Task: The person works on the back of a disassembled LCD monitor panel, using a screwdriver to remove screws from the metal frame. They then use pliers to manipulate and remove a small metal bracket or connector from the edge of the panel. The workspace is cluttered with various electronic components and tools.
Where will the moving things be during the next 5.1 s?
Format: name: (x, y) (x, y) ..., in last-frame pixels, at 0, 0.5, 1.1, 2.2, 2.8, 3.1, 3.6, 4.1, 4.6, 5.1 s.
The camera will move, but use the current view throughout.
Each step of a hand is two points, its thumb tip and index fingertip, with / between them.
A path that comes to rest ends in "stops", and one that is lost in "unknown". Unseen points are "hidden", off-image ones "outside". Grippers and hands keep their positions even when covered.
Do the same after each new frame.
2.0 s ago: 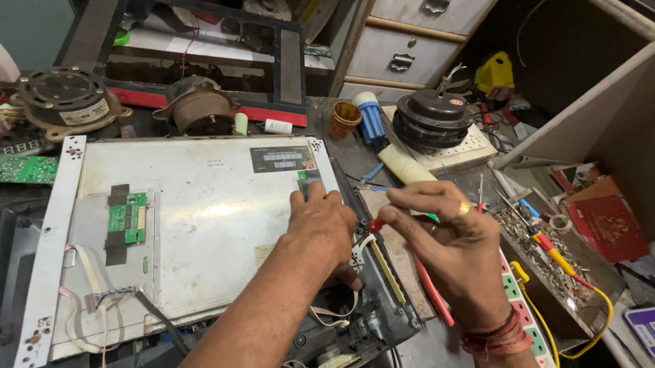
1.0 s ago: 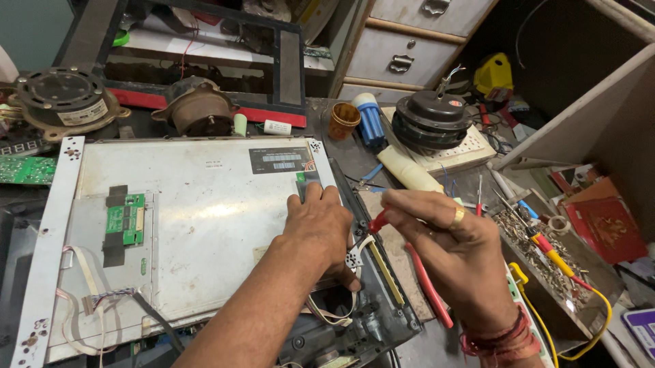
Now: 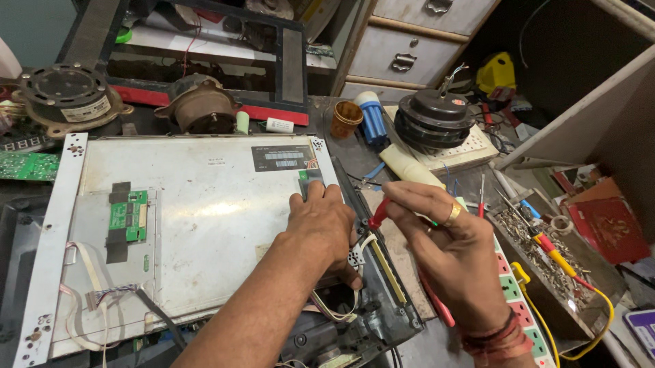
small red-handled screwdriver: (378, 218) (395, 217) (390, 242) (404, 221) (390, 220) (389, 222) (388, 222) (385, 223) (379, 223) (376, 222)
left hand: (355, 292)/(347, 245) (337, 267)/(328, 232) (345, 288)/(358, 216) (363, 293)/(358, 233) (361, 293)/(351, 243) (361, 294)/(349, 244) (359, 295)/(353, 245) (360, 296)/(354, 244) (364, 297)/(356, 247) (364, 296)/(360, 243)
right hand: (395, 221)/(390, 193) (406, 205)/(410, 182) (381, 241)/(379, 233) (423, 195)/(424, 182) (392, 215)/(416, 197) (391, 215)/(418, 198) (388, 216)/(419, 199) (386, 216)/(410, 196) (388, 220)/(393, 192) (382, 219)/(393, 185)

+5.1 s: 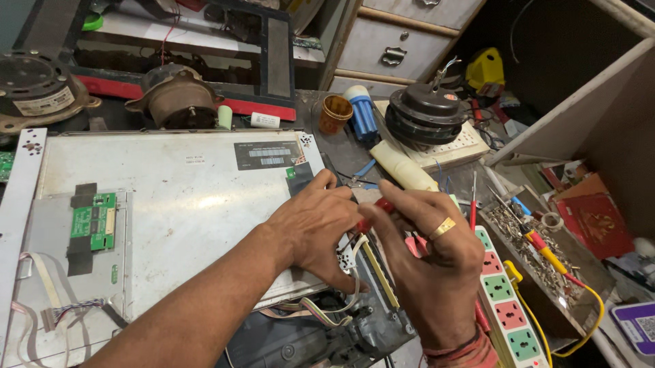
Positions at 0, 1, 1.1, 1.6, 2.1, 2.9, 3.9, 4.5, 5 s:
small red-handled screwdriver: (365, 224) (362, 231) (365, 230) (369, 227) (368, 229) (374, 215) (372, 213) (400, 211) (388, 242)
left hand: (353, 299)/(349, 244) (352, 299)/(344, 246) (353, 298)/(344, 245) (353, 298)/(345, 247) (353, 298)/(340, 247) (348, 295)/(343, 240) (353, 296)/(342, 240) (353, 303)/(343, 244) (312, 309)/(291, 241)
right hand: (371, 220)/(382, 185) (372, 236)/(373, 198) (374, 230)/(376, 194) (378, 225)/(379, 193) (384, 226)/(382, 197) (396, 195)/(369, 192) (402, 174)/(377, 193) (417, 193)/(398, 193) (407, 218)/(390, 219)

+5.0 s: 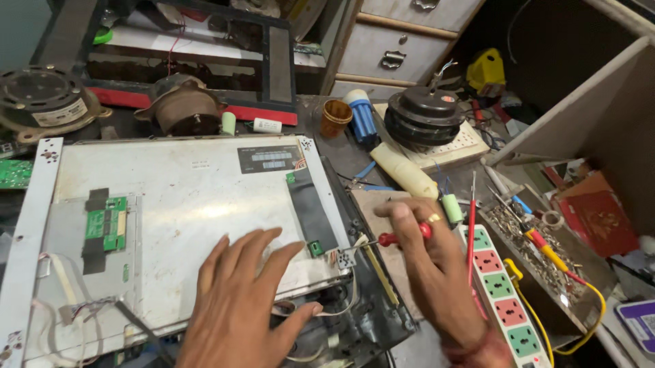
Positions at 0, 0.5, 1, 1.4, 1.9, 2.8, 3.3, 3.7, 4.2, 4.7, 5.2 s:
small red-handled screwdriver: (388, 239) (391, 299) (380, 307) (375, 301) (365, 290) (371, 298) (383, 285) (413, 314) (408, 215) (388, 223) (389, 218)
left hand: (316, 306)/(295, 241) (318, 332)/(298, 258) (319, 329)/(294, 258) (318, 330)/(296, 258) (318, 331)/(296, 259) (317, 325)/(296, 260) (319, 326)/(297, 261) (317, 327)/(295, 261) (319, 326)/(296, 263) (325, 305)/(293, 259) (347, 271)/(335, 219)
right hand: (405, 215)/(389, 217) (390, 306)/(393, 297) (373, 309)/(380, 292) (373, 309)/(375, 284) (368, 300)/(368, 277) (356, 291)/(361, 273) (365, 282)/(365, 267) (383, 303)/(385, 282) (407, 216)/(420, 195) (388, 210)/(399, 182) (376, 211)/(395, 177)

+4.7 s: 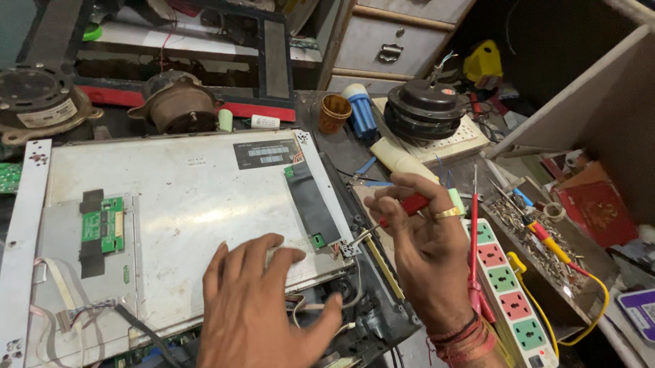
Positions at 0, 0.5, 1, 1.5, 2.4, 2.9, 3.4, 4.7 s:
small red-handled screwdriver: (389, 219) (390, 214) (380, 211) (362, 217) (364, 215) stops
left hand: (326, 302)/(293, 257) (348, 268)/(334, 216) (344, 266)/(334, 227) (341, 263)/(329, 230) stops
right hand: (389, 206)/(398, 178) (377, 207)/(394, 173) (359, 208)/(382, 165) (357, 215)/(363, 164) (363, 207)/(378, 169) (362, 208)/(377, 170) (368, 206)/(376, 173) (371, 203)/(384, 178)

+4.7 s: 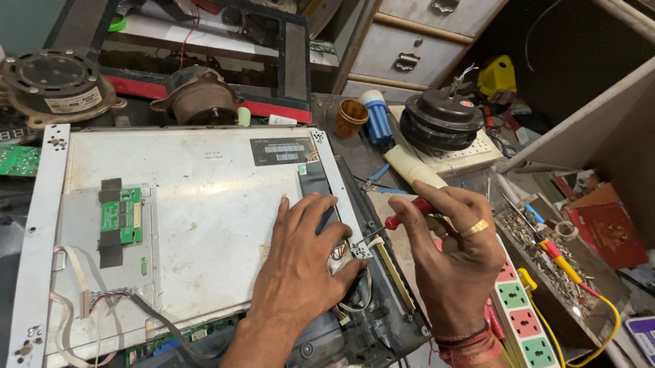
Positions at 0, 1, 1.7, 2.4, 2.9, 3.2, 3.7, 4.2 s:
left hand: (358, 267)/(347, 234) (360, 268)/(346, 232) (360, 266)/(347, 231) (361, 266)/(347, 230) (362, 267)/(347, 229) (360, 266)/(346, 229) (359, 266)/(345, 229) (347, 294)/(335, 226)
right hand: (399, 208)/(415, 184) (407, 207)/(413, 181) (407, 207)/(411, 182) (411, 204)/(416, 180) (412, 208)/(417, 184) (409, 207)/(411, 181) (424, 202)/(425, 180) (361, 265)/(360, 240)

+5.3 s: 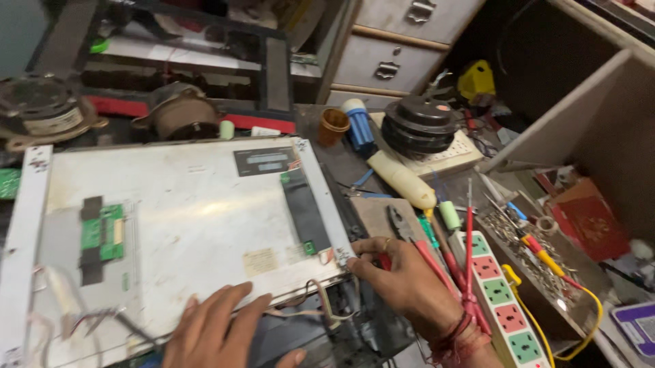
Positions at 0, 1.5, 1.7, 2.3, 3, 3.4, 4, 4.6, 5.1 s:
small red-handled screwdriver: (386, 262) (381, 249) (379, 244) (391, 258) (399, 271) (400, 284) (419, 247) (402, 257) (395, 263)
silver LCD panel with metal brackets: (186, 242) (200, 183) (201, 169) (223, 187) (218, 236) (217, 240) (215, 241) (206, 242) (206, 242)
left hand: (289, 354)/(257, 298) (231, 262)/(226, 204) (230, 247)/(227, 197) (239, 247)/(244, 226) (291, 311)/(291, 285) (292, 320)/(293, 295) (304, 336)/(291, 301) (305, 341)/(293, 305) (318, 331)/(305, 299)
right hand: (351, 262)/(349, 256) (369, 245)/(345, 218) (367, 242)/(342, 218) (392, 224)/(356, 220) (371, 272)/(369, 286) (372, 280)/(371, 288) (432, 228)/(434, 210) (401, 246)/(418, 218) (409, 255)/(415, 220)

